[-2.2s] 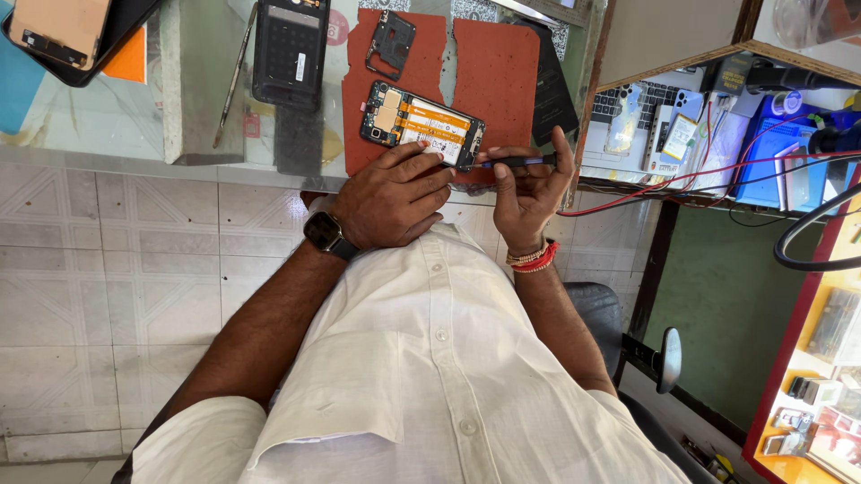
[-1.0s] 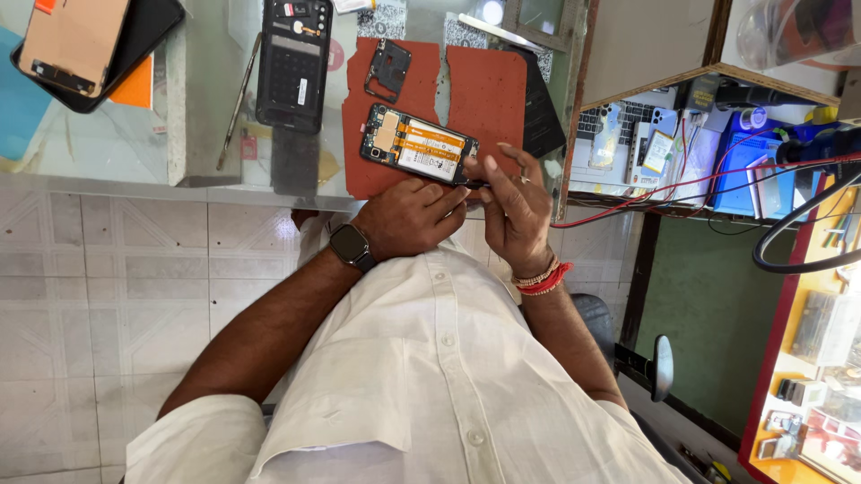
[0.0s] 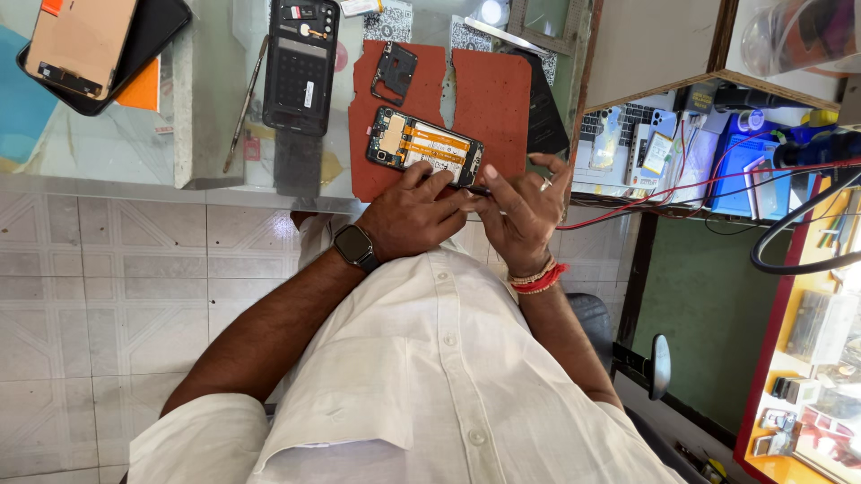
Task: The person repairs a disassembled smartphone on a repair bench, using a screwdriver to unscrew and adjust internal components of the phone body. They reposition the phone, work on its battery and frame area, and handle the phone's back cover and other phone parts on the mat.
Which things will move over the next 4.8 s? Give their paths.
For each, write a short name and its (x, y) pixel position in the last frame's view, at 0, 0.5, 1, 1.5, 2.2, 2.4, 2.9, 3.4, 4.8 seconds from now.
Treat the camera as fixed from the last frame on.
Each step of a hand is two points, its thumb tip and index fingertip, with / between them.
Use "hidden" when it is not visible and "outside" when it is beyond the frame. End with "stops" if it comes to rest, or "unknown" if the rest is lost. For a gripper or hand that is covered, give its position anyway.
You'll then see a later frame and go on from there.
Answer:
small dark screwdriver: (482, 191) (483, 188) (478, 190) (469, 189) (490, 174) (496, 169) (511, 159) (601, 402) (474, 98)
black motherboard cover plate: (394, 73) (394, 73) (394, 73) (394, 73) (394, 73) (394, 73) (394, 73) (394, 73) (419, 123)
left hand: (456, 217)/(459, 209) (456, 219)/(458, 211) (457, 218)/(460, 209) (451, 218)/(453, 210) (448, 218)/(448, 212) (451, 217)/(453, 210) (368, 189)/(365, 175) (302, 150)/(289, 132) (366, 204)/(358, 195)
right hand: (468, 193)/(486, 166) (472, 192)/(490, 170) (478, 192)/(491, 166) (468, 195)/(479, 169) (462, 195)/(476, 172) (460, 191)/(472, 172) (517, 164)/(516, 135) (501, 299)/(519, 283) (432, 118)/(442, 112)

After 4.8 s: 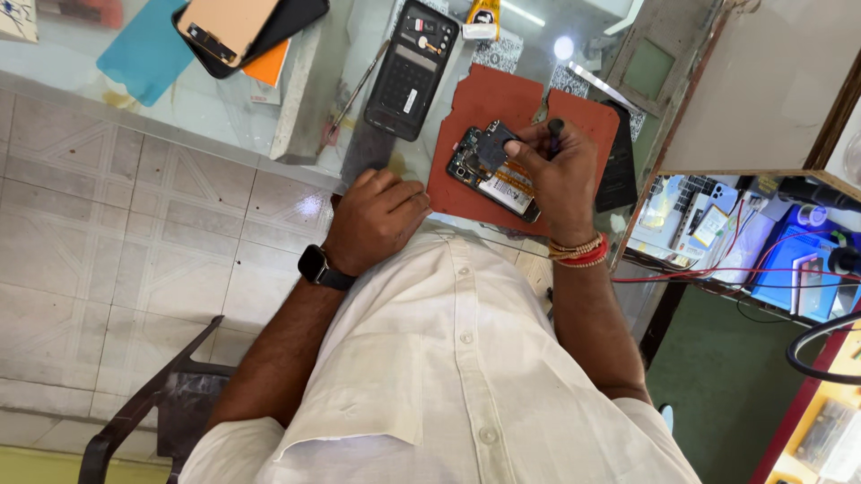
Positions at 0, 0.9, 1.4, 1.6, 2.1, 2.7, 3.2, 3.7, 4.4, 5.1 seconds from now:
small dark screwdriver: (554, 136) (567, 136) (531, 138) (530, 139) (526, 137) (526, 134) (525, 133) (519, 134) (514, 135) (510, 142)
black motherboard cover plate: (495, 147) (504, 141) (475, 154) stops
left hand: (428, 211)/(424, 201) (432, 192)/(428, 181) (442, 214)/(426, 214) (442, 215)/(425, 216) (446, 217)/(433, 209) (445, 216)/(439, 194) (449, 211)/(452, 163) (447, 213)/(446, 163) (463, 178)/(458, 168) (460, 175)/(470, 136)
right hand: (508, 145)/(520, 141) (518, 141)/(529, 138) (495, 145)/(504, 143) (493, 147)/(502, 143) (493, 147)/(503, 141) (494, 147)/(503, 143) (495, 143)/(503, 139) (491, 145)/(505, 139) (489, 144)/(504, 137) (488, 148)/(506, 149)

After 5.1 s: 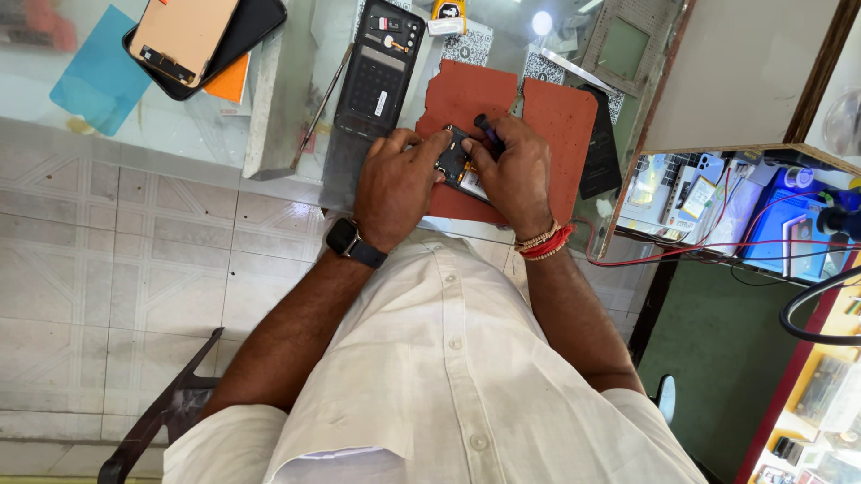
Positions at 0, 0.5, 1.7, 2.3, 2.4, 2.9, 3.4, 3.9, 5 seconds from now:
small dark screwdriver: (490, 134) (489, 137) (476, 106) (490, 111) (484, 112) (536, 108) (493, 125) (494, 124) (476, 116)
left hand: (442, 173)/(448, 133) (443, 170)/(445, 135) (439, 173)/(445, 142) (441, 174)/(455, 144) (439, 175)/(456, 144) (442, 176)/(449, 151) (446, 179)/(461, 148) (445, 177)/(460, 148) (446, 173)/(455, 152)
right hand: (468, 143)/(486, 141) (465, 141)/(482, 144) (451, 126)/(465, 124) (463, 131)/(477, 126) (464, 134)/(484, 126) (520, 120)/(525, 97) (483, 126)/(518, 94) (482, 123)/(516, 89) (464, 114)/(476, 74)

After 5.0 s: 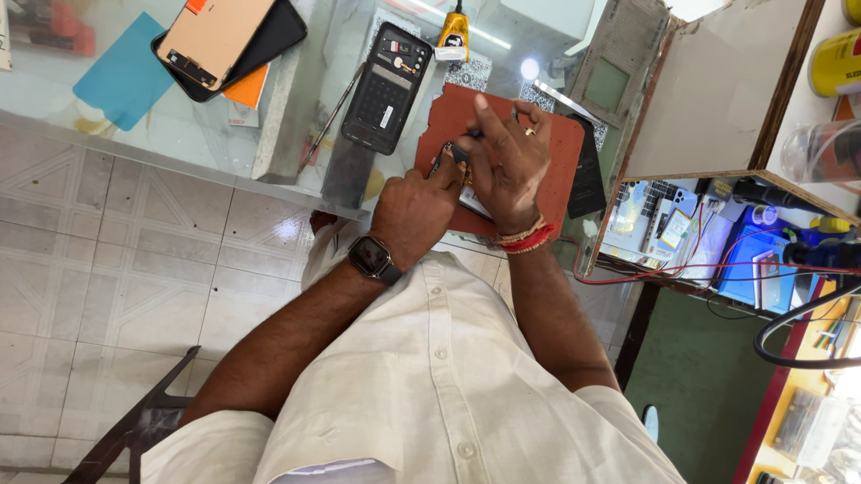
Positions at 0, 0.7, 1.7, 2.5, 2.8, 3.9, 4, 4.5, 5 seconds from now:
small dark screwdriver: (475, 134) hidden hidden hidden hidden (502, 168) (502, 167) (494, 164) (492, 154)
left hand: (443, 190)/(451, 170) (440, 193)/(452, 172) (425, 194)/(431, 182) (433, 195)/(443, 180) (426, 199)/(426, 189) (437, 197)/(452, 173) stops
right hand: (463, 133)/(476, 96) (458, 134)/(458, 104) (445, 143)/(450, 102) (445, 137)/(452, 100) (437, 135)/(447, 92) (490, 168)/(531, 144) (489, 167)/(531, 143) (481, 162)/(511, 139) (489, 155)/(499, 123)

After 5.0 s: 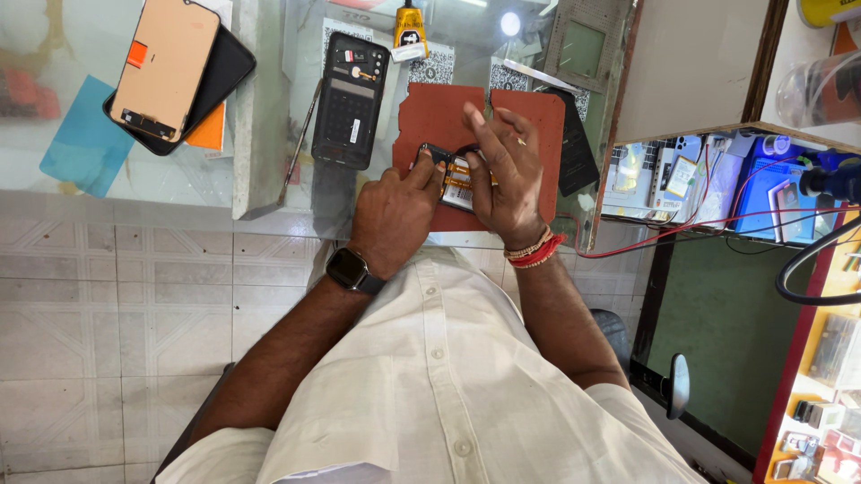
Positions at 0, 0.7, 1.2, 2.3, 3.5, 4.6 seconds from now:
small dark screwdriver: (470, 149) (474, 149) (464, 149) hidden (465, 143) (482, 166)
right hand: (468, 149)/(471, 117) (467, 143)/(474, 112) (460, 145)/(468, 111) (447, 150)/(457, 116) (461, 143)/(473, 109) (466, 165)/(500, 138)

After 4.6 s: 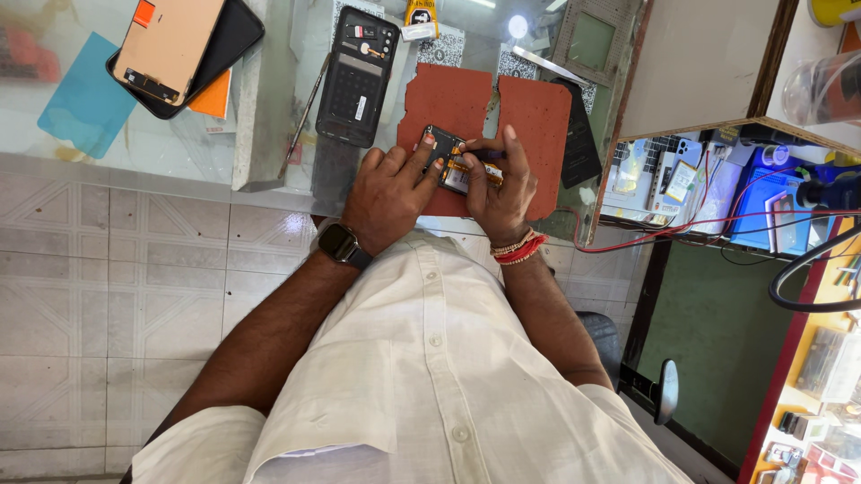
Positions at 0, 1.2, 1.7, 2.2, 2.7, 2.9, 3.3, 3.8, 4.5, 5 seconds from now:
small dark screwdriver: (486, 153) (468, 142) (470, 141) (472, 145) (468, 144) (472, 141) (474, 142) (474, 143) (476, 142) (473, 149)
left hand: (428, 177)/(435, 162) (434, 178)/(434, 167) (424, 179)/(435, 164) (428, 196)/(431, 190) (432, 195)/(431, 192) (434, 196)/(434, 191) (439, 196)/(444, 187) (439, 199)/(442, 193) (394, 279)/(359, 247) unknown
right hand: (470, 152)/(506, 125) (467, 147)/(476, 115) (461, 147)/(475, 106) (464, 149)/(476, 110) (464, 140)/(471, 108) (467, 144)/(473, 111) (464, 141)/(481, 106) (469, 141)/(479, 112) (466, 144)/(479, 110) (465, 147)/(476, 119)

